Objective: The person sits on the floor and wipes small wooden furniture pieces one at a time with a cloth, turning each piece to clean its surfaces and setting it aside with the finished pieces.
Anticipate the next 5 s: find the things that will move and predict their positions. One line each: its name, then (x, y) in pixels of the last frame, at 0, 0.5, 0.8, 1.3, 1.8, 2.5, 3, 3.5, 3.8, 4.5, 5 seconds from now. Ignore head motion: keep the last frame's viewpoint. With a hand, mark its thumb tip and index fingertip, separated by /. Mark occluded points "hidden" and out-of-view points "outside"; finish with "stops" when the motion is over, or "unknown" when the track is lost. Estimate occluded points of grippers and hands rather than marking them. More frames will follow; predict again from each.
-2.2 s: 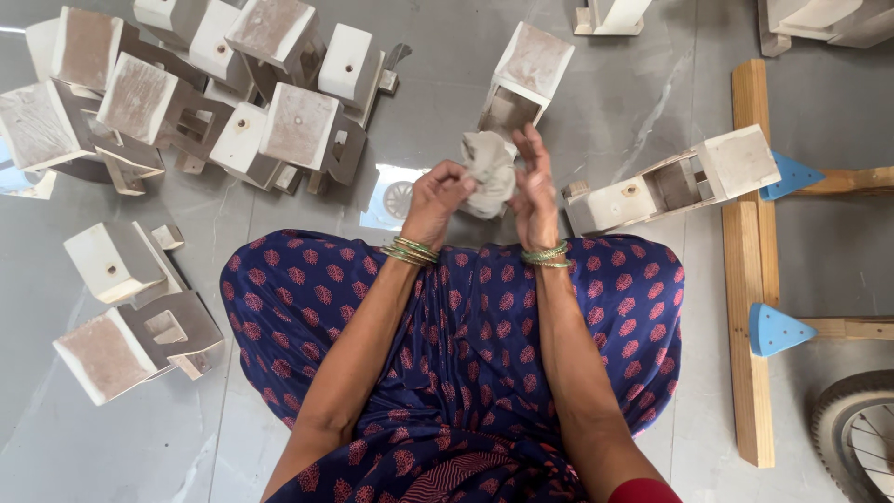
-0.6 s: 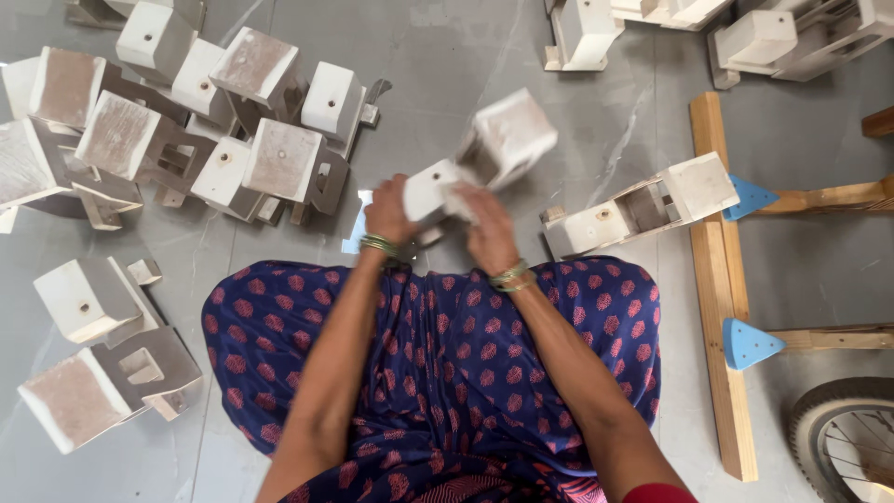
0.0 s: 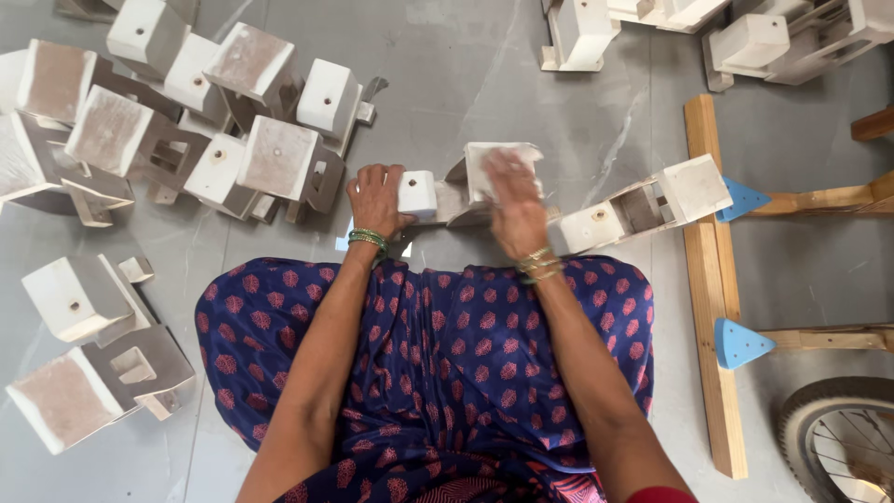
white wooden toy tractor body: (453, 190) (451, 191) (451, 189) (450, 192) (456, 195) (463, 202) (460, 200) (460, 189) (458, 187) (457, 172) (457, 171)
off-white wiping cloth: (508, 168) (515, 169) (511, 162) (512, 173) (473, 175) (585, 108) (538, 160) (564, 166) (548, 190) (483, 183) (442, 225)
left hand: (412, 221)/(401, 172) (413, 222)/(401, 171) (413, 221)/(402, 171) (412, 222)/(402, 170) (422, 219)/(419, 165) (422, 222)/(432, 173) (428, 225)/(430, 173) (424, 219)/(424, 166) (426, 218)/(422, 164) (435, 222)/(408, 176) (428, 221)/(406, 177)
right hand: (493, 189)/(492, 154) (485, 189)/(488, 154) (474, 166)/(482, 135) (492, 195)/(485, 160) (463, 168)/(466, 166) (543, 108)/(537, 101) (511, 152)/(516, 149) (567, 141)/(569, 144) (547, 170)/(551, 173) (487, 182)/(502, 178) (449, 214)/(464, 205)

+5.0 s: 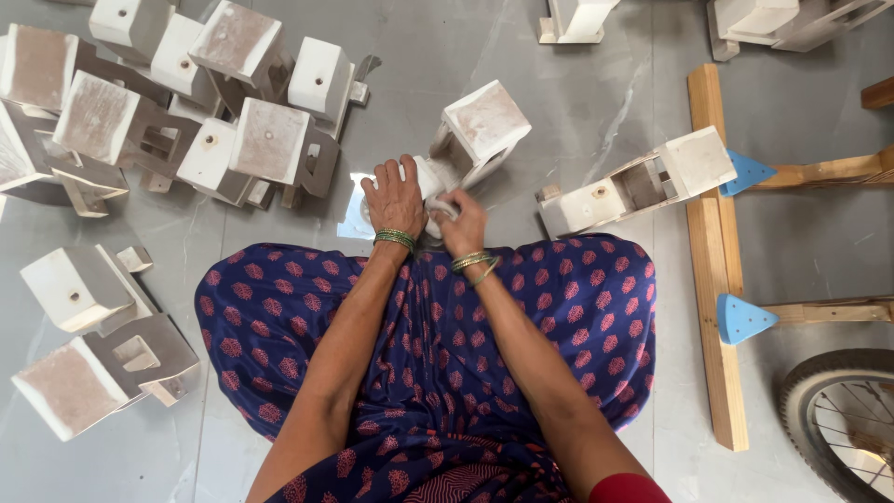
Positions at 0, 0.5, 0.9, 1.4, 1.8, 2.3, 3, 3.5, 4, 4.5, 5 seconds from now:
white wooden toy tractor body: (455, 151) (452, 149) (454, 147) (451, 145) (450, 146) (448, 145) (448, 144) (449, 143) (452, 147) (456, 171) (457, 171)
off-white wiping cloth: (441, 207) (505, 163) (518, 174) (485, 190) (460, 207) (486, 170) (475, 190) (472, 174) (467, 205) (517, 123) (503, 124)
right hand: (448, 196)/(463, 186) (506, 152)/(528, 135) (540, 153)/(543, 135) (483, 181)/(496, 161) (466, 185)/(476, 174) (486, 165)/(497, 149) (488, 172)/(482, 149) (473, 171)/(487, 158) (476, 191)/(478, 178) (501, 140)/(501, 110) (492, 140)/(482, 108)

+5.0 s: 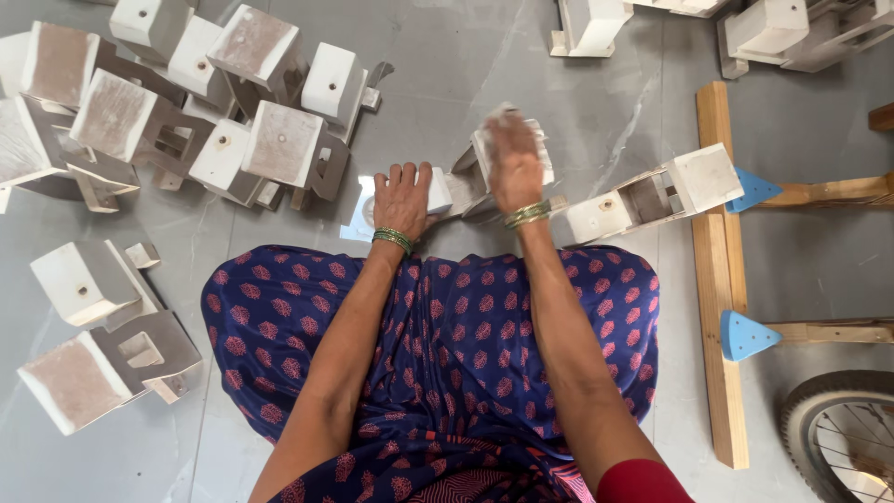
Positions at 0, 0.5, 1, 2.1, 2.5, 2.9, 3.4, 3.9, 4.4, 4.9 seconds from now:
off-white wiping cloth: (511, 134) (517, 139) (517, 136) (508, 150) (490, 160) (503, 145) (472, 181) (533, 138) (529, 143) (523, 152)
left hand: (437, 216)/(425, 166) (436, 217)/(425, 166) (435, 219)/(425, 166) (436, 215)/(429, 163) (440, 220)/(436, 170) (441, 221)/(435, 169) (441, 221)/(435, 170) (440, 220)/(434, 168) (439, 220)/(433, 168) (429, 222)/(396, 178)
right hand: (500, 149)/(492, 118) (501, 155)/(487, 125) (499, 153)/(488, 124) (466, 157)/(464, 147) (494, 182)/(485, 170) (523, 136)/(512, 121) (493, 175)/(481, 151) (537, 155)/(525, 124) (532, 163)/(519, 129) (547, 170)/(540, 139)

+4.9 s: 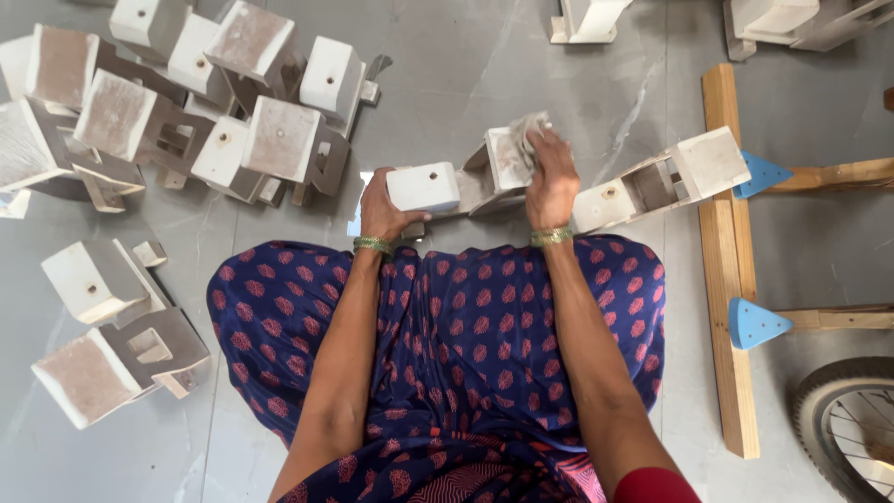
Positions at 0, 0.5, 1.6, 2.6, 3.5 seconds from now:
off-white wiping cloth: (525, 142) (567, 118) (496, 116) (530, 165) (442, 203)
left hand: (432, 216)/(398, 172) (421, 187)/(408, 193) (413, 173)/(413, 186) (412, 175)/(401, 194) (413, 174)/(398, 197)
right hand: (549, 159)/(542, 128) (576, 133)/(585, 114) (516, 136)/(510, 110) (534, 186)/(535, 168) (460, 220)/(461, 199)

